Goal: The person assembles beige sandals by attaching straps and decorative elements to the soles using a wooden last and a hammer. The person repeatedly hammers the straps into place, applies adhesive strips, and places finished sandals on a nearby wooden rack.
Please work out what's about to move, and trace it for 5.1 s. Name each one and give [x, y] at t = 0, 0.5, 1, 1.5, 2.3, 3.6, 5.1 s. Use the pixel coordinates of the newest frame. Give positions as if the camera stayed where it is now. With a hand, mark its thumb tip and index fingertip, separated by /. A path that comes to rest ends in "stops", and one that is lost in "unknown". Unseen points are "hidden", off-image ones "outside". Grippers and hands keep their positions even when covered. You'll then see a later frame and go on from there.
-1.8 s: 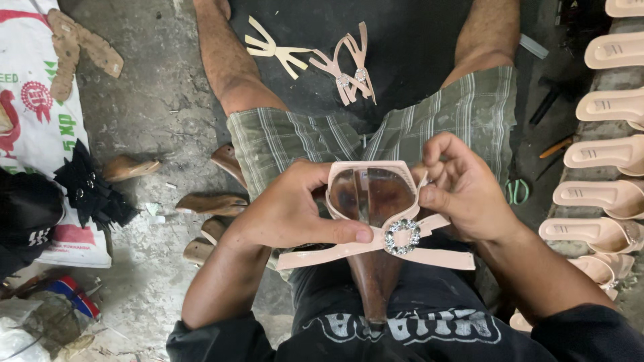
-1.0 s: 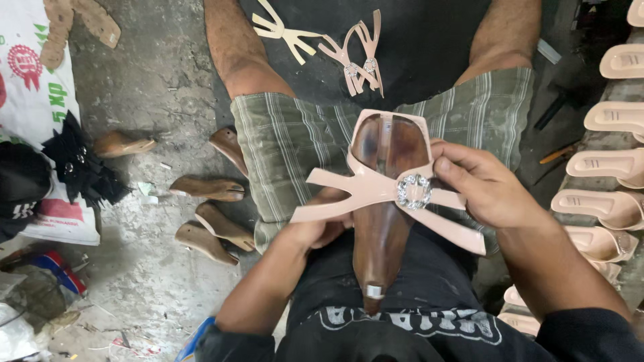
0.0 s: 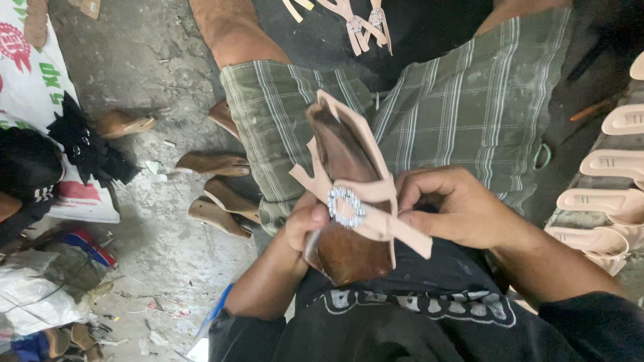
beige sandal with rhinestone buckle: [357, 196] [413, 159] [459, 174] [465, 207] [459, 208] [330, 101] [422, 77]
brown wooden shoe last: [347, 211] [412, 201] [450, 222] [454, 244] [448, 249] [354, 114] [393, 45]
wooden-handled hammer: hidden hidden hidden hidden hidden [538, 137] outside
left hand: [326, 210]/[376, 183] [366, 183]/[391, 165] [408, 188]/[415, 194] [431, 222]/[432, 175] [455, 195]/[459, 148] [362, 157]/[334, 83] [363, 50]/[342, 32]
right hand: [401, 225]/[399, 205] [476, 85]/[447, 74] [508, 63]/[495, 110] [537, 107]/[529, 146] [510, 109]/[510, 142] [554, 104]/[558, 112] [587, 226]/[571, 185]

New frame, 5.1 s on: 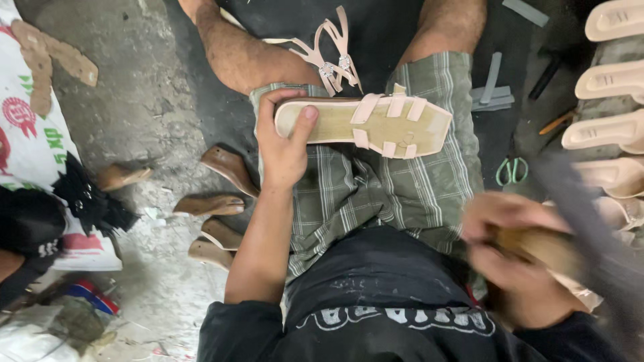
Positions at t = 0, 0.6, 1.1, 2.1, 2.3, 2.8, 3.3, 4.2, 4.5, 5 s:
beige sandal with rhinestone buckle: [364, 123] [364, 119] [363, 112] [367, 111] [365, 109] [366, 113] [363, 120] [357, 122] [347, 129] [343, 136]
brown wooden shoe last: [337, 101] [337, 96] hidden hidden hidden [363, 132] hidden hidden [328, 110] [321, 113]
wooden-handled hammer: [563, 241] [473, 155] [405, 128] [465, 175] [431, 156] [518, 198] [449, 148] [412, 153] [510, 136] [451, 159]
left hand: [312, 107]/[295, 93] [318, 104]/[301, 91] [320, 99]/[303, 84] [324, 88]/[308, 81] [323, 87]/[307, 80] [321, 87]/[305, 82] [315, 103]/[299, 92] [305, 107]/[294, 92] [286, 117]/[280, 99] [281, 112]/[272, 96]
right hand: [495, 237]/[481, 205] [455, 170]/[434, 170] [425, 166]/[415, 176] [461, 194]/[450, 207] [452, 188]/[443, 198] [488, 201]/[469, 199] [466, 175]/[449, 185] [424, 182]/[415, 177] [496, 152]/[488, 163] [483, 92]/[490, 98]

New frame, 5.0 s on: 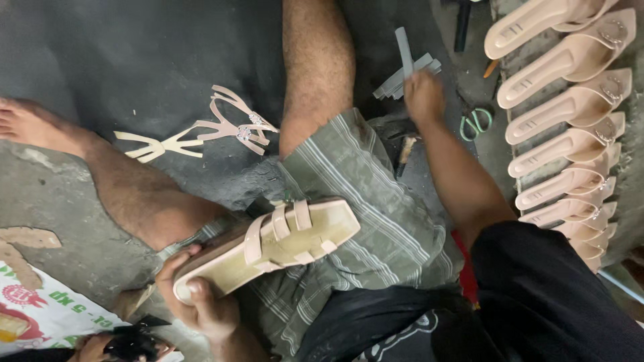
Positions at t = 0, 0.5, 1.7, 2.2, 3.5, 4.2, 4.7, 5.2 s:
beige sandal with rhinestone buckle: [270, 246] [269, 250] [263, 242] [255, 242] [199, 321] [252, 301] hidden hidden
brown wooden shoe last: [236, 239] [237, 236] [188, 317] [186, 324] outside outside [382, 333] [381, 322]
flat grey strip: [404, 52] [403, 48] [312, 224] [268, 248] hidden hidden hidden hidden
left hand: [192, 283]/[182, 253] [192, 286]/[184, 255] [223, 258]/[211, 246] [249, 247]/[215, 247] outside/[153, 271] [116, 341]/[201, 271] [359, 239]/[354, 207] [363, 232]/[360, 203]
right hand: [402, 77]/[412, 77] [399, 50]/[410, 40] [337, 202]/[338, 196] [281, 244]/[286, 225] [327, 329]/[301, 302] [344, 340]/[316, 307] unknown

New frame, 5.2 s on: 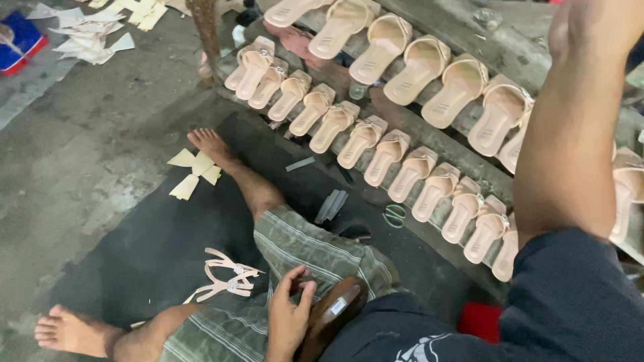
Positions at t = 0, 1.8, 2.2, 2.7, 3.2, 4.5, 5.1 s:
brown wooden shoe last: [332, 315] outside stops
brown wooden shoe last: hidden outside outside [262, 335] [257, 323] [269, 332] [239, 328]
beige sandal sole: hidden hidden hidden hidden hidden [243, 311] [228, 299]
left hand: [315, 285]/[305, 267] outside outside [226, 360]/[219, 348] [241, 331]/[195, 313] [239, 339]/[280, 294] [235, 307]/[232, 300]
right hand: outside [305, 203]/[298, 188] [282, 246]/[274, 236] [345, 66]/[338, 70] unknown

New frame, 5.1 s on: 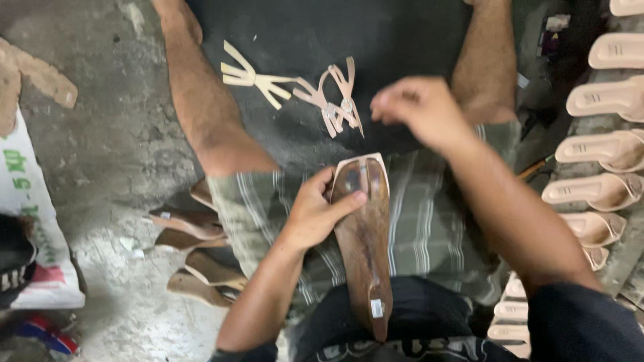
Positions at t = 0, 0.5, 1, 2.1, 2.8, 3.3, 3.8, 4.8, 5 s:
brown wooden shoe last: [365, 246] [334, 186] [365, 225] [400, 332] [392, 346] [393, 347] [423, 345] [441, 317] [439, 324]
beige sandal sole: [360, 176] [319, 140] [356, 155] [405, 251] [384, 268] [385, 270] [428, 267] [430, 262] [429, 270]
wide beige strap with gold ornament: hidden hidden [446, 7] [403, 297] [373, 317] [376, 321] [432, 327] [438, 287] [438, 292]
left hand: [363, 198]/[358, 177] [332, 159]/[327, 145] [363, 183]/[350, 149] [399, 322]/[401, 247] [369, 348]/[373, 272] [371, 348]/[378, 272] [431, 359]/[438, 260] [407, 263]/[399, 263] [413, 268]/[408, 263]

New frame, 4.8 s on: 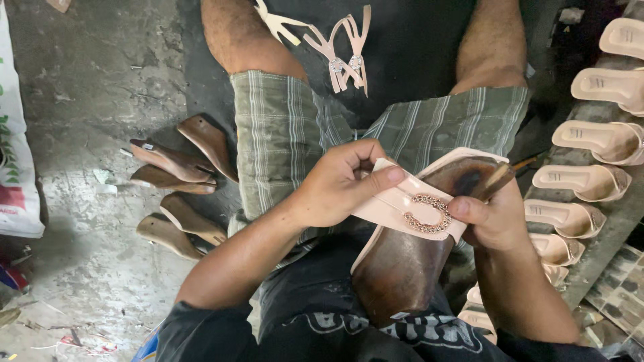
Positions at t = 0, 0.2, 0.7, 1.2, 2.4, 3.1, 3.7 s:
brown wooden shoe last: [421, 241] [418, 245] [421, 241] [436, 274] [318, 256] [350, 247] [358, 245]
beige sandal sole: [418, 186] [416, 192] [410, 207] [443, 224] [327, 229] [373, 204] [387, 209]
wide beige strap with gold ornament: [423, 208] [422, 213] [437, 208] [462, 239] [326, 263] [373, 202] [387, 202]
left hand: [395, 176]/[387, 181] [401, 183]/[395, 186] [408, 178]/[424, 187] [415, 233]/[421, 233] [270, 263]/[344, 228] [344, 183]/[360, 155] [386, 213]/[381, 160]
right hand: [452, 205]/[438, 177] [450, 208]/[429, 181] [471, 197]/[436, 175] [504, 231]/[465, 196] [357, 250]/[347, 235] [410, 197]/[395, 156] [399, 213]/[401, 170]

